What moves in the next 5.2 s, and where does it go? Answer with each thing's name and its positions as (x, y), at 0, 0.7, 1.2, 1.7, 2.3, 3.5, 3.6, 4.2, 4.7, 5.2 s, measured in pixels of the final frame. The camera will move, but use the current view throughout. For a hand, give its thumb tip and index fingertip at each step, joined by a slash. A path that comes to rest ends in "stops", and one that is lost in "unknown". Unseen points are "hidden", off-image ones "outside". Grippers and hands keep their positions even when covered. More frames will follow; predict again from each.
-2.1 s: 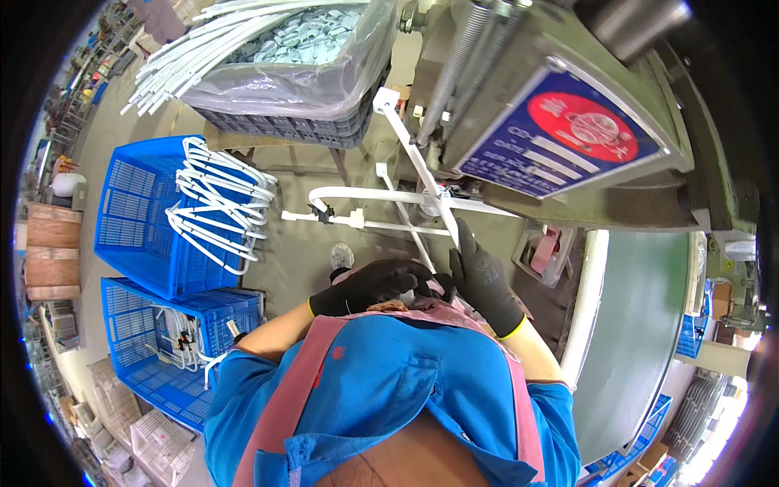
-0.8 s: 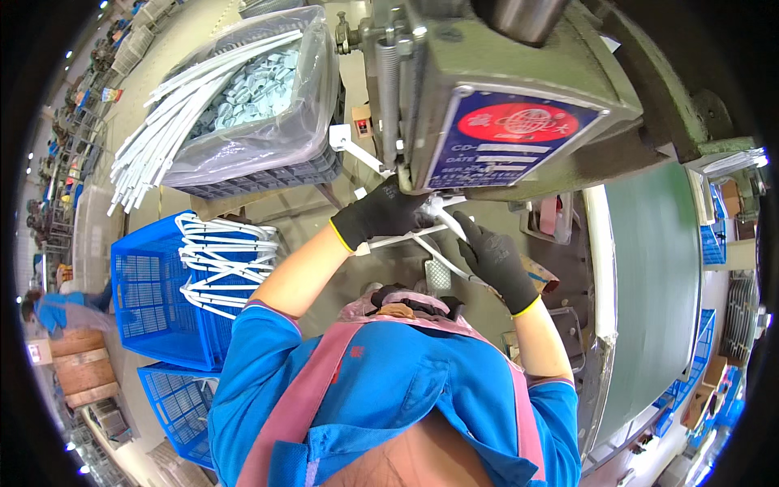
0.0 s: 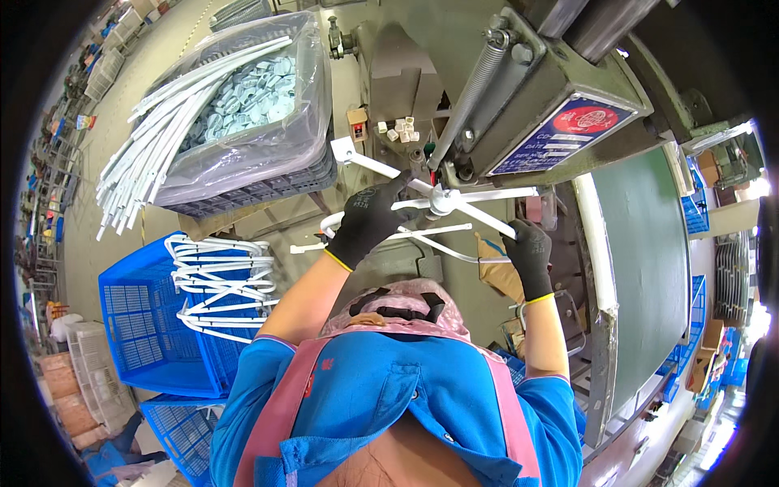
white tubular folding frame: (432, 209) (427, 218) (374, 280) (364, 280) (362, 277) (333, 263) (328, 271) (359, 266) (341, 260) (345, 259)
straight white tube: hidden hidden hidden hidden hidden (201, 163) (233, 160) (309, 229) (383, 225) (366, 230)
round white plastic joint cap: (443, 201) (435, 209) (362, 289) (352, 287) (366, 273) (342, 252) (335, 256) (340, 261) (334, 248) (340, 250)
left hand: (408, 218)/(410, 176) (401, 234)/(389, 194) (350, 315)/(326, 295) (340, 314)/(318, 295) (318, 306)/(310, 281) (169, 270)/(186, 266) (221, 312)/(240, 300) (306, 229)/(311, 207) (224, 239)/(220, 237) (234, 229)/(241, 219)
right hand: (505, 233)/(508, 229) (516, 222)/(519, 199) (466, 190)/(459, 195) (446, 189)/(448, 192) (455, 191)/(449, 199) (415, 256)/(407, 245) (371, 271)/(357, 251) (432, 277)/(435, 261) (502, 260)/(505, 253) (491, 249)/(494, 237)

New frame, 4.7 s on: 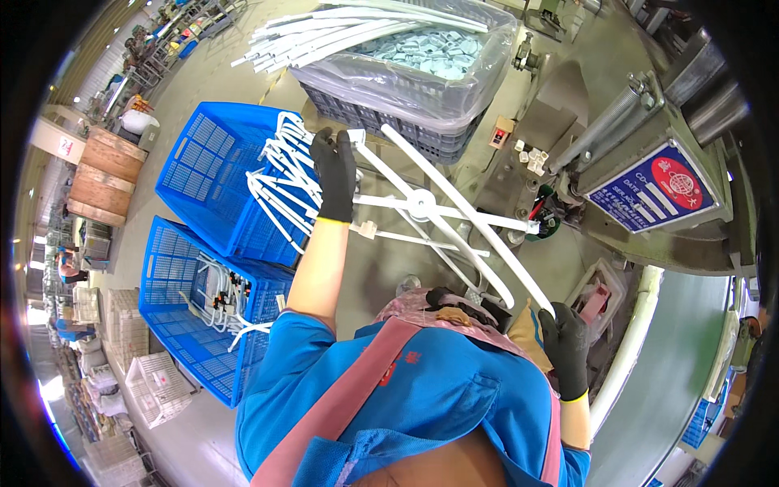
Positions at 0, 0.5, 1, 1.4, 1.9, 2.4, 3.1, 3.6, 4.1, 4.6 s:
white tubular folding frame: (420, 217) (421, 222) (425, 233) (433, 229) (431, 229) (430, 227) (432, 214) (441, 203) (439, 202) (441, 217)
straight white tube: (472, 215) (456, 208) (455, 210) (465, 201) (466, 202) (463, 200) (464, 196) (462, 198) (460, 197) (464, 219)
round white plastic joint cap: (421, 205) (423, 212) (415, 223) (419, 221) (416, 223) (416, 219) (420, 204) (427, 190) (426, 192) (415, 204)
left hand: (342, 132)/(338, 131) (353, 135)/(362, 133) (386, 160)/(367, 131) (437, 200)/(440, 184) (439, 198)/(441, 184) (444, 192)/(443, 184) (389, 206)/(422, 168) (395, 189)/(433, 168) (393, 190)/(430, 170) (406, 217)/(440, 185)
right hand: (542, 313)/(548, 311) (540, 299)/(549, 291) (519, 264)/(526, 247) (526, 245)/(535, 229) (530, 246)/(540, 221) (521, 249)/(532, 222) (514, 289)/(553, 231) (526, 245)/(553, 238) (530, 246)/(558, 232) (525, 259)/(553, 247)

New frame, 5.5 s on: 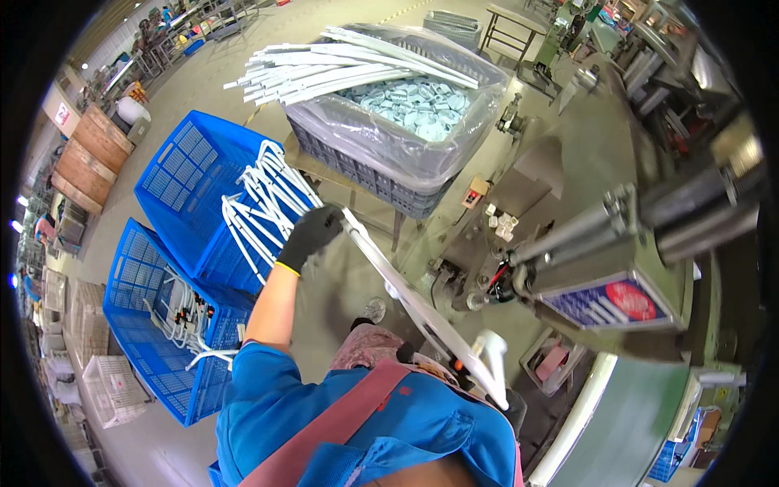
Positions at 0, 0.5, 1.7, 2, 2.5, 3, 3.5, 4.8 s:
white tubular folding frame: (420, 310) (417, 304) (428, 312) (459, 343) (466, 341) (469, 292) (464, 294) (461, 291)
round white plastic joint disc: hidden hidden (465, 135) (496, 296) (487, 300) (487, 300) (487, 300) hidden
left hand: (347, 221)/(346, 215) (406, 125)/(416, 117) (461, 142)/(467, 126) (492, 304)/(503, 289) (464, 293)/(466, 262) (391, 240)/(385, 239) (404, 231)/(401, 227) (487, 315)/(487, 282)
right hand: (487, 397)/(491, 391) (466, 365)/(467, 355) (476, 366)/(483, 351) (498, 379)/(504, 360) (517, 361)/(520, 342) (508, 319)/(514, 298) (501, 324)/(516, 303) (491, 317)/(511, 294)

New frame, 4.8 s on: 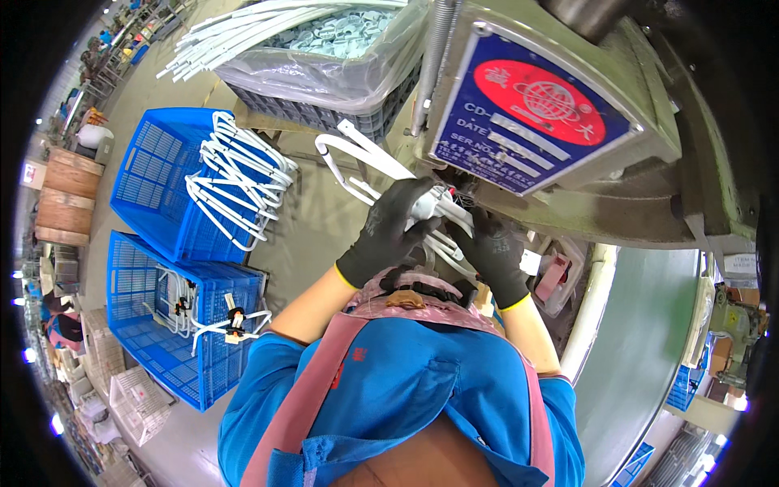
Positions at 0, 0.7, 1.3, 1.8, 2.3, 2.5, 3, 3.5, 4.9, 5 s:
white tubular folding frame: (408, 201) (409, 200) (415, 204) (424, 203) (444, 278) (461, 282) (467, 279) (460, 286) (462, 281) (468, 294)
straight white tube: hidden hidden hidden hidden hidden hidden hidden hidden (373, 201) (413, 297)
round white plastic joint cap: (425, 203) (439, 202) (448, 207) (457, 201) (470, 317) (485, 327) (488, 322) (485, 321) (505, 305) (504, 300)
left hand: (439, 222)/(431, 184) (374, 137)/(371, 117) (358, 127)/(359, 140) (348, 114)/(354, 122) (414, 180)/(421, 182) (446, 186)/(446, 189) (444, 186)/(449, 187) (426, 210)/(428, 204) (285, 279)/(278, 285) (293, 302)/(283, 307)
right hand: (451, 226)/(471, 199) (455, 230)/(472, 201) (465, 231)/(482, 213) (472, 227)/(490, 203) (461, 329)/(477, 316) (474, 341)/(489, 333) (478, 337)/(497, 328) (474, 333)/(487, 322) (477, 323)/(519, 267) (454, 366)/(470, 281)

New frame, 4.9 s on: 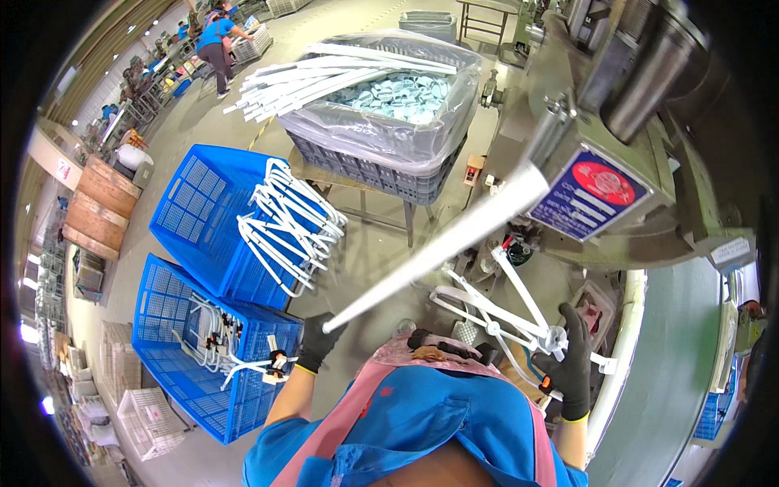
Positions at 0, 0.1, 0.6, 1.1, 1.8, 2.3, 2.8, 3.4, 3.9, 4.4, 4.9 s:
white tubular folding frame: (517, 323) (529, 325) (521, 318) (517, 320) (510, 329) (531, 335) (528, 313) (527, 315) (524, 323) (528, 323) (510, 318)
straight white tube: (432, 256) (467, 343) (537, 310) (541, 301) (526, 299) (545, 307) (562, 306) (562, 309) (544, 307) (546, 309) (525, 311)
round white plastic joint cap: (554, 341) (553, 337) (549, 326) (542, 325) (532, 335) (553, 338) hidden hidden (551, 346) (555, 344) (543, 342)
left hand: (345, 324)/(337, 329) (353, 345)/(342, 349) (425, 298)/(428, 282) (440, 281)/(454, 268) (432, 258)/(445, 246) (479, 276)/(487, 260) (503, 244)/(512, 237) (500, 267)/(508, 245) (479, 245)/(500, 228) (485, 241)/(503, 230) (439, 269)/(464, 247)
right hand: (530, 359)/(566, 307) (522, 388)/(529, 318) (610, 352)/(607, 350) (618, 337)/(617, 328) (610, 344)/(609, 334) (598, 334)/(614, 324) (537, 287)/(539, 269) (533, 289)/(536, 275) (551, 360)/(572, 332) (554, 358)/(570, 335) (542, 356)/(557, 330)

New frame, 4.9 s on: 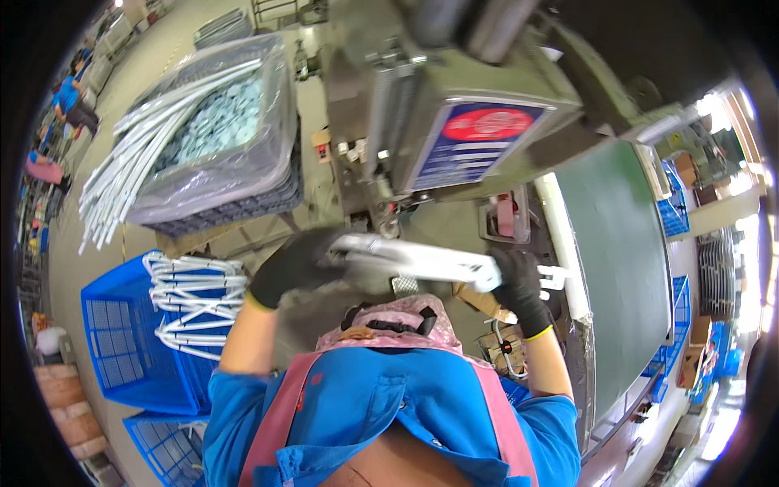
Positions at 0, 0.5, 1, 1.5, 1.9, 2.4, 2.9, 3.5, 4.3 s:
white tubular folding frame: (438, 264) (529, 226) (610, 161) hidden hidden hidden hidden hidden hidden
straight white tube: (448, 256) (558, 250) hidden hidden hidden hidden hidden hidden hidden
round white plastic joint cap: (483, 273) (578, 241) hidden hidden hidden hidden hidden hidden hidden
white tube frame with black and orange fittings: hidden hidden (277, 424) (277, 424) (286, 428) (266, 462) (279, 450) (278, 476) (270, 468)
bent white tube frame: hidden hidden hidden (195, 309) (195, 309) (195, 309) (190, 320) (188, 320) (185, 294)
left hand: (345, 273)/(354, 236) (451, 322)/(451, 276) (393, 338)/(382, 331) (307, 437)/(309, 434) (272, 440)/(279, 440) (243, 479)/(247, 477) outside/(273, 486) outside (289, 485)/(290, 482)
right hand: (490, 279)/(489, 251) (594, 230)/(589, 212) (563, 152)/(562, 133) (378, 321)/(368, 313) (338, 345)/(333, 335) (222, 335)/(223, 331) (202, 312)/(200, 302) (192, 309)/(199, 299) (199, 299)/(197, 288)

